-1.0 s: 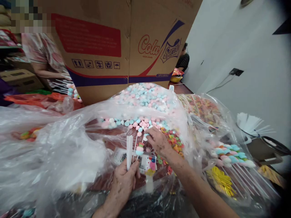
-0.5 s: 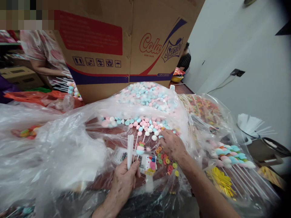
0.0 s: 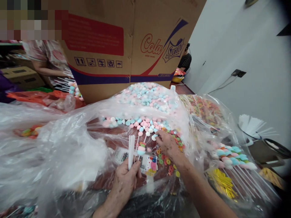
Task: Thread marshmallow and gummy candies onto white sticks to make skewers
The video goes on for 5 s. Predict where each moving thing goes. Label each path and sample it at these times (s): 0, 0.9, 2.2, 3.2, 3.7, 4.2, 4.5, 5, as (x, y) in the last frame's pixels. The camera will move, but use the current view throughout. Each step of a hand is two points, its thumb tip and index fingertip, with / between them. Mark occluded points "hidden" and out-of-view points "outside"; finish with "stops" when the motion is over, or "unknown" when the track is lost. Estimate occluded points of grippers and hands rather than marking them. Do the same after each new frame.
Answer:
bundle of white sticks: (131, 151) (132, 151) (136, 152) (131, 152) (132, 152) (132, 151) (135, 152) (139, 154)
partly filled candy skewer: (141, 151) (142, 151) (144, 152) (141, 154) (141, 153) (142, 153) (144, 155) (147, 157)
blue and white marshmallow: (154, 137) (154, 137) (149, 138) (144, 145) (145, 144) (145, 145) (147, 146) (151, 148)
left hand: (141, 160)/(139, 167) (142, 160)/(140, 169) (143, 161)/(140, 170) (142, 160)/(139, 173) (141, 161)/(138, 171) (143, 161)/(139, 171) (143, 162)/(141, 170) (144, 164)/(144, 170)
right hand: (158, 137)/(156, 139) (156, 140)/(153, 139) (152, 140)/(146, 137) (165, 141)/(162, 144) (162, 144)/(161, 147) (157, 157)/(157, 156) (158, 145)/(156, 143) (155, 141)/(156, 139)

